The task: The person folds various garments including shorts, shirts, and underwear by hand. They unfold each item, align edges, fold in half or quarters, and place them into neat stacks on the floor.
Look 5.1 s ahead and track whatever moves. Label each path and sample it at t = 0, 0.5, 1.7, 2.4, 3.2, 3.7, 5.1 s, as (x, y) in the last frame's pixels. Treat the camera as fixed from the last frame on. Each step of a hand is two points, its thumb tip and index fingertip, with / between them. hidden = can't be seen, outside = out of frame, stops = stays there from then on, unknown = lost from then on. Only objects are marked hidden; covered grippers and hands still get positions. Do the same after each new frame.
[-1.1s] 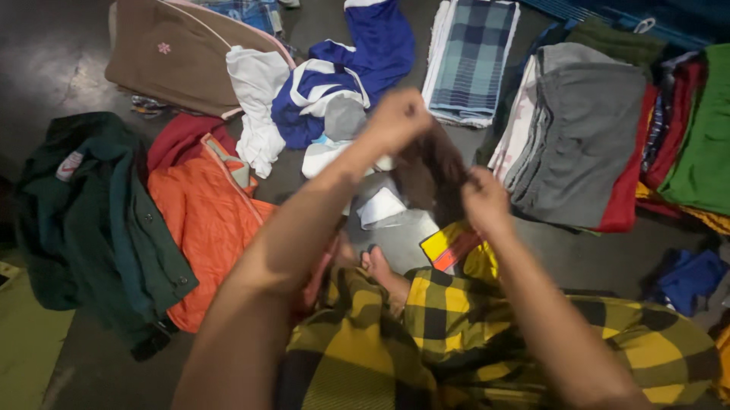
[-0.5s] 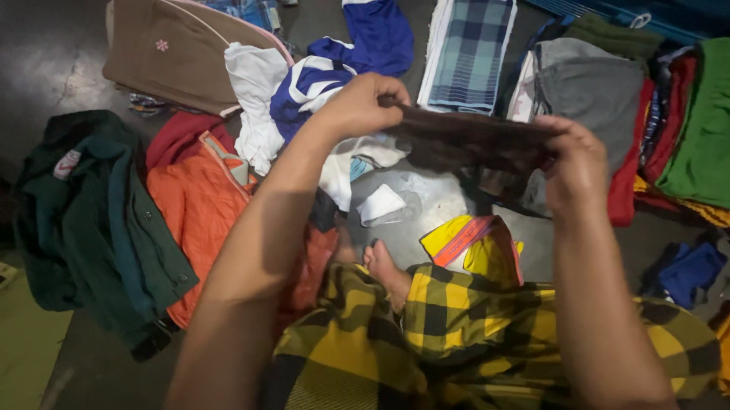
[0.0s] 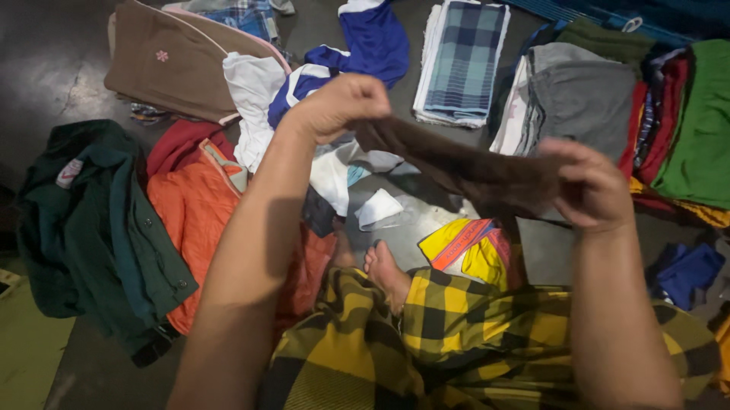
dark brown underwear: (468, 169) (460, 173) (561, 190) (673, 240) (669, 245) outside (600, 134)
yellow underwear with orange waistband: (468, 251) (468, 251) (468, 251) (468, 251) (468, 251) (468, 251) (555, 239)
left hand: (387, 107)/(383, 106) (478, 141)/(477, 130) (528, 180)/(540, 164) (595, 260)/(630, 218) (600, 246)/(616, 248) (634, 124)/(666, 100) (556, 212)/(552, 208)
right hand: (564, 164)/(546, 139) (468, 170)/(472, 154) (617, 187)/(612, 162) (717, 228)/(704, 210) (713, 229)/(707, 220) outside (545, 232)/(549, 222)

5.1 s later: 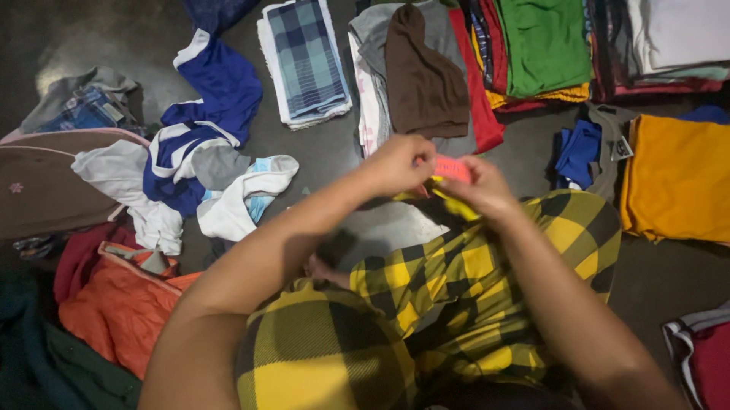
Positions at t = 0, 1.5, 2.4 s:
yellow underwear with orange waistband: (452, 188) (484, 184) (521, 188)
left hand: (432, 168)/(429, 165) (508, 273)/(533, 256) (487, 191)/(528, 145)
right hand: (443, 185)/(445, 174) (548, 98)/(566, 89) (539, 164)/(546, 145)

